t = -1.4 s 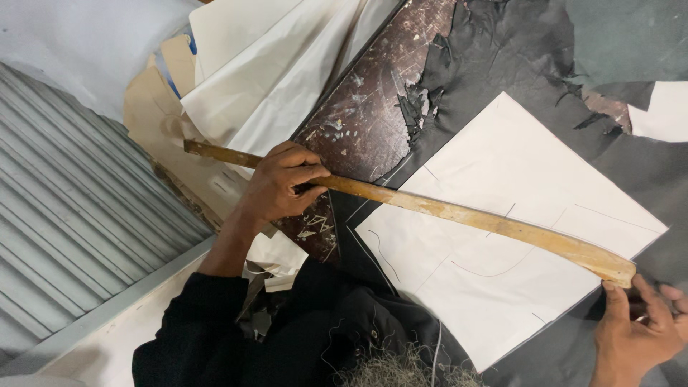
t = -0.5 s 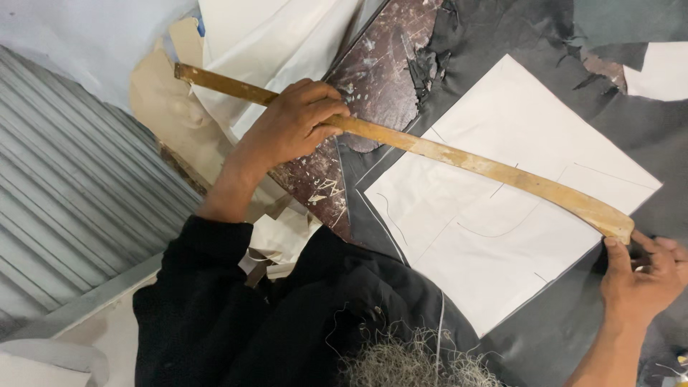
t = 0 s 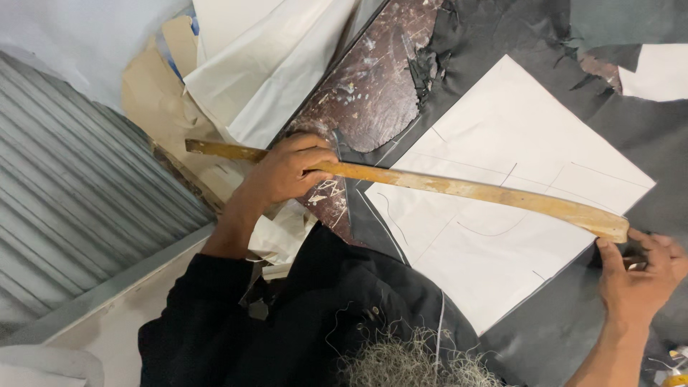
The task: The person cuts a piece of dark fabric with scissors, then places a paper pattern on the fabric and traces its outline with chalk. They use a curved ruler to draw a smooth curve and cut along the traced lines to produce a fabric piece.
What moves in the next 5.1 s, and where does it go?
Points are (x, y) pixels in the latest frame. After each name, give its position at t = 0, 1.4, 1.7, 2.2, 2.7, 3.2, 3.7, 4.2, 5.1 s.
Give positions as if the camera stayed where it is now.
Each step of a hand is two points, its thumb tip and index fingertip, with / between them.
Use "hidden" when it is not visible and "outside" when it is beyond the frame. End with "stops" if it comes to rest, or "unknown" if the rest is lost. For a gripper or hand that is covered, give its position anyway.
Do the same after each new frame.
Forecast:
curved wooden ruler: (414, 181) (615, 262) stops
white paper pattern: (505, 188) (505, 188) (509, 191) (490, 184) (498, 180) (494, 175) (494, 182) (491, 183) (494, 193)
cream tailor's chalk: hidden hidden hidden hidden hidden hidden hidden (557, 320) (564, 339)
left hand: (330, 177)/(336, 159) (398, 165)/(388, 146) (393, 161)/(378, 126) (399, 148)/(390, 109) (387, 145)/(369, 109) (383, 138)/(365, 107) (387, 142)/(371, 115) (385, 140)/(381, 124) (396, 130)/(398, 129)
right hand: (595, 248)/(626, 245) (544, 316)/(568, 313) (492, 277)/(522, 263) (487, 281)/(512, 265) (491, 282)/(516, 270) (486, 279)/(513, 267) (488, 283)/(514, 266) (563, 306)/(597, 311) outside

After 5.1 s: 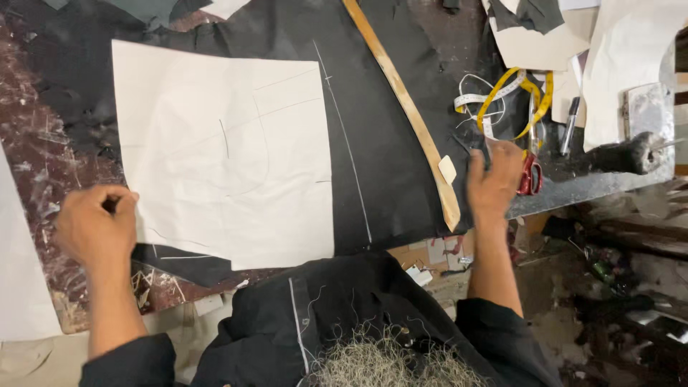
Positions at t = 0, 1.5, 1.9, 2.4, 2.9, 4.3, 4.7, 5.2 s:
white paper pattern: (226, 159) (203, 166) (205, 170) (209, 169) (211, 166) (209, 159) (208, 152) (203, 154)
red-handled scissors: (531, 156) (364, 234) (346, 229) (346, 225) (335, 210) (277, 164) (257, 147) (237, 132)
left hand: (128, 202)/(126, 200) (255, 222)/(268, 196) (255, 222)/(270, 197) (257, 221)/(270, 195) (255, 221)/(270, 195) (265, 215)/(270, 194) stops
right hand: (478, 159)/(491, 148) (380, 250)/(395, 260) (354, 246)/(367, 257) (354, 243)/(367, 253) (343, 229)/(361, 238) (283, 185)/(314, 191) (263, 162)/(293, 176) (244, 146)/(281, 160)

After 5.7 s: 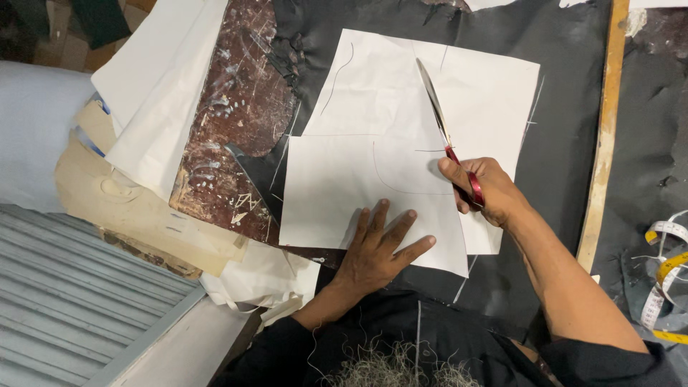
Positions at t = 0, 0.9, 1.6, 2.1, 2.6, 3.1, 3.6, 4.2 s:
white paper pattern: (387, 156) (373, 162) (366, 217) (381, 221) (377, 210) (412, 219) (407, 204) (405, 208)
tapered white paper offcut: hidden (491, 150) (491, 150) (491, 150) (559, 111) (560, 207) stops
red-handled scissors: (449, 151) (516, 162) hidden hidden (668, 319) hidden hidden hidden
left hand: (412, 247)/(434, 237) (395, 244)/(425, 236) (381, 258)/(403, 220) (404, 250)/(410, 207) (379, 243)/(390, 196) (397, 246)/(409, 204) (307, 204)/(308, 167) (304, 209)/(305, 171)
right hand: (440, 159)/(459, 194) (498, 187)/(500, 206) unknown

